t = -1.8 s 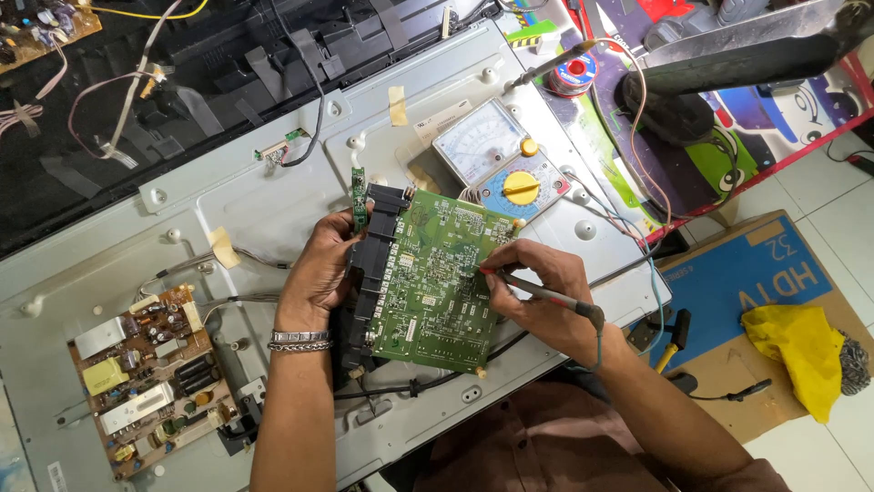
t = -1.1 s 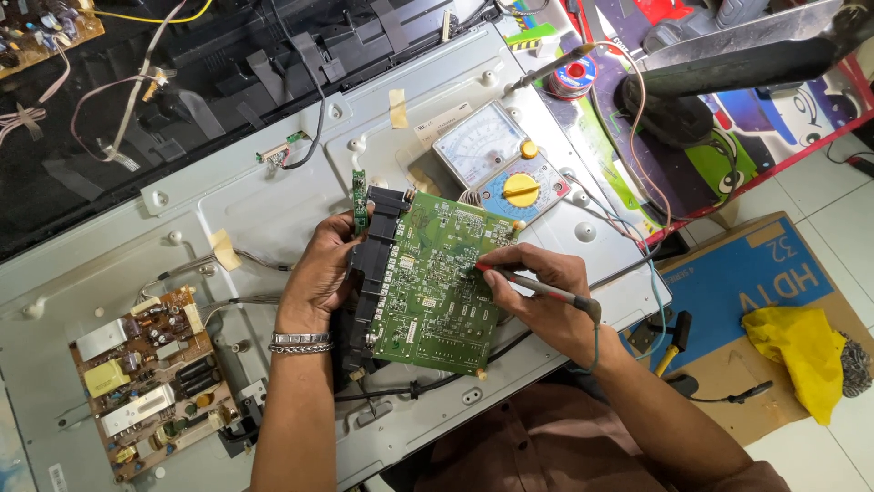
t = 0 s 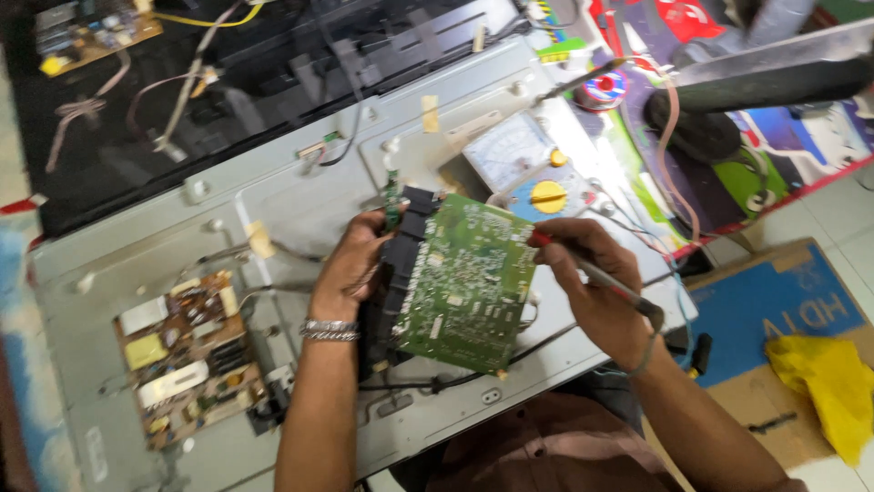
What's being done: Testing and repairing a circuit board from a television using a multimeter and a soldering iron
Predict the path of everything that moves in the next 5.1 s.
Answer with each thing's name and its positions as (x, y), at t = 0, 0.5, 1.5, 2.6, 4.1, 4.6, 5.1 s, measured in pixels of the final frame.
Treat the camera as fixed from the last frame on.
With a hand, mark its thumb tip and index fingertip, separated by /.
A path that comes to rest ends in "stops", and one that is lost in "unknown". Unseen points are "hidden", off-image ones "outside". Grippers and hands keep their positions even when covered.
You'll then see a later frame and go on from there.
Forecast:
green TV circuit board: (457, 284) (478, 263) (477, 254) (481, 251) (479, 252) (474, 259) (480, 252)
red and grey multimeter probe: (595, 273) (233, 282) (238, 293) (245, 292) (235, 297) stops
left hand: (418, 233)/(415, 223) (422, 212)/(420, 208) (434, 218)/(435, 205) (429, 221)/(433, 208) (433, 217)/(437, 203) (424, 224)/(428, 210) (434, 216)/(435, 202)
right hand: (550, 245)/(541, 227) (253, 292)/(244, 287) (242, 297)/(237, 298) (252, 300)/(242, 305) (236, 298)/(238, 303) (242, 291)/(239, 297) (240, 290)/(237, 298)

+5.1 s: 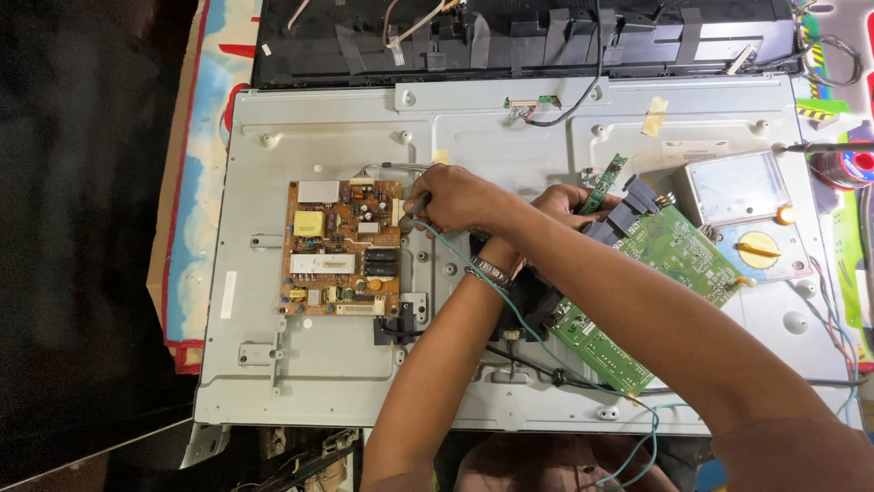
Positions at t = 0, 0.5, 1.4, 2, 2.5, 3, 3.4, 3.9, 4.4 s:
green TV circuit board: (642, 271) (643, 272) (643, 270) (645, 271) (648, 263) (655, 260) (660, 262) (648, 299) (632, 293)
red and grey multimeter probe: (415, 209) (415, 211) (414, 210) (413, 210) (415, 213) (416, 207) (415, 206) (485, 298) (845, 361)
left hand: (610, 217)/(615, 204) (613, 217)/(618, 205) (615, 216)/(620, 205) (618, 216)/(621, 210) (616, 219)/(624, 207) (619, 226)/(632, 210) (610, 211)/(627, 199) (624, 247)/(624, 238) (617, 224)/(613, 218)
right hand: (421, 207)/(411, 213) (425, 208)/(414, 213) (419, 213)/(410, 217) (419, 211)/(409, 213) (428, 213)/(411, 215) (422, 214)/(413, 212) (423, 207)/(408, 200) (456, 260)/(442, 236) (805, 309)/(823, 289)

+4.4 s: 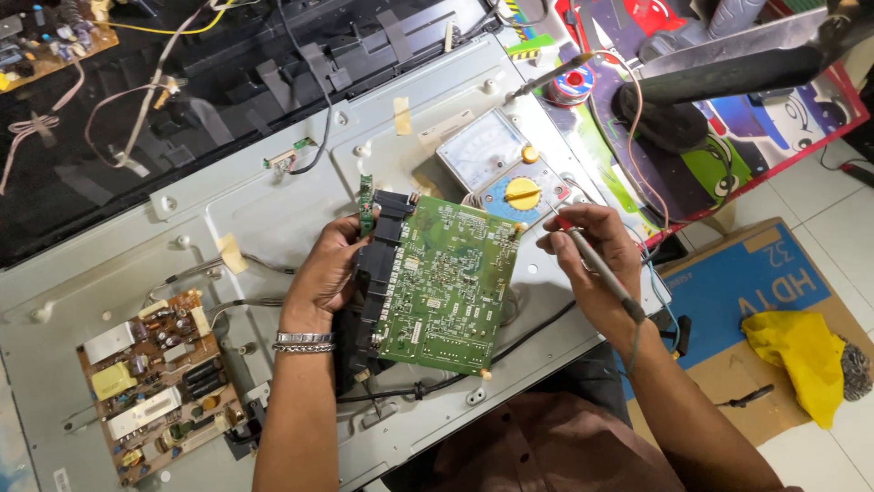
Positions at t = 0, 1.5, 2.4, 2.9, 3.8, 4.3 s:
red and grey multimeter probe: (598, 267) (580, 241) (597, 241) (555, 224) (550, 223) (541, 218)
right hand: (555, 237)/(562, 213) (529, 214)/(525, 195) (534, 224)/(530, 211) (490, 227)/(492, 215) (486, 229)/(488, 218) (484, 230)/(484, 217)

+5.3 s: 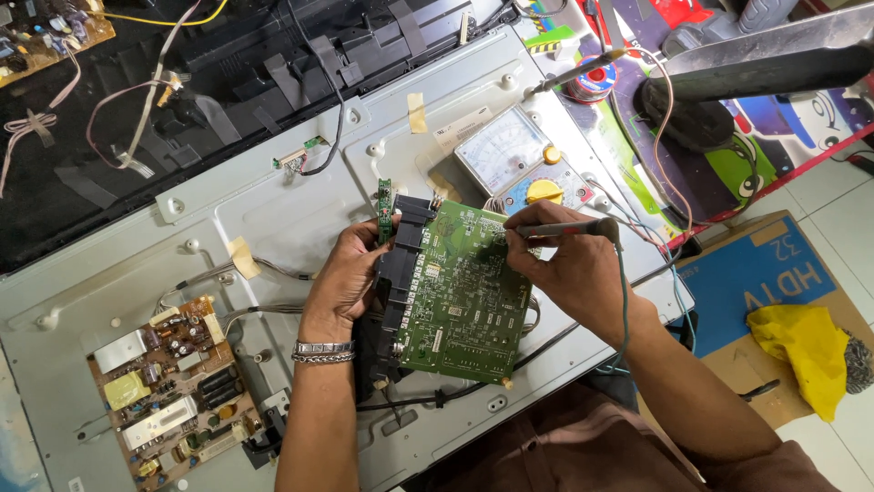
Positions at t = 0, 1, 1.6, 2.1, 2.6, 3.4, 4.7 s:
red and grey multimeter probe: (561, 230) (562, 228) (563, 228) (563, 228) (583, 255) (576, 249) (577, 250)
right hand: (501, 238)/(508, 226) (503, 239)/(509, 226) (504, 240)/(509, 228) (504, 242)/(508, 227) (524, 242)/(518, 231) stops

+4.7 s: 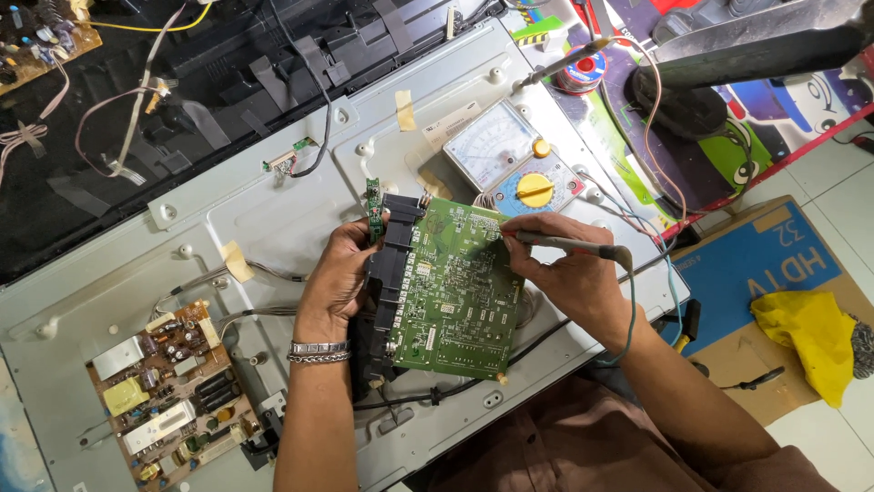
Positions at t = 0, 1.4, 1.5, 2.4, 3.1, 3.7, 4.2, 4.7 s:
red and grey multimeter probe: (567, 245) (567, 253) (570, 255) (566, 217) (564, 217) (567, 257) (574, 235) (554, 212)
right hand: (506, 239)/(502, 229) (517, 235)/(513, 226) (520, 234)/(514, 224) (534, 200)/(555, 177) (541, 190)/(537, 184) (523, 235)/(511, 214) (523, 222)/(513, 201) (498, 224)/(503, 219)

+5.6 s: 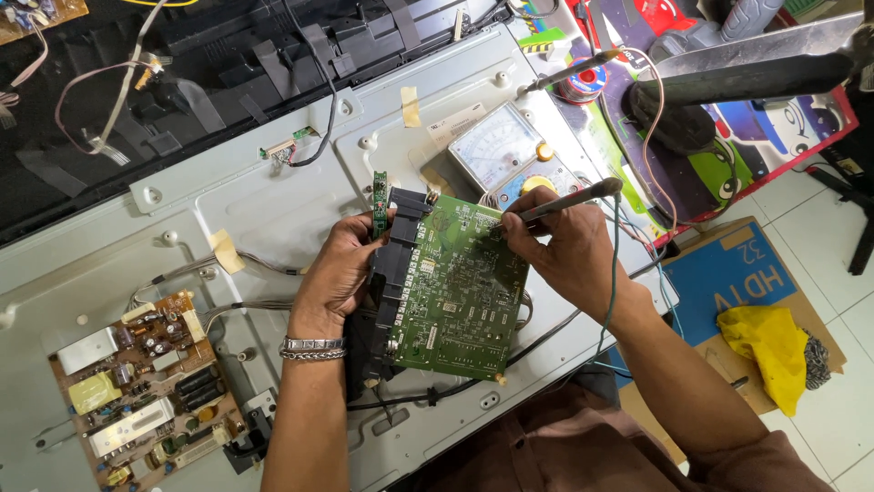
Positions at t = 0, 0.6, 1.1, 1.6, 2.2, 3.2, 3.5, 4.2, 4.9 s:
red and grey multimeter probe: (563, 204) (548, 200) (548, 202) (547, 201) (529, 201) (530, 201) (592, 232) (580, 252) (578, 251)
right hand: (507, 217)/(511, 217) (499, 223)/(509, 216) (498, 227)/(508, 220) (498, 228)/(508, 221) (493, 234)/(505, 221) (494, 231)/(506, 222) (527, 230)/(519, 222) (524, 241)/(520, 226) (523, 237)/(515, 227)

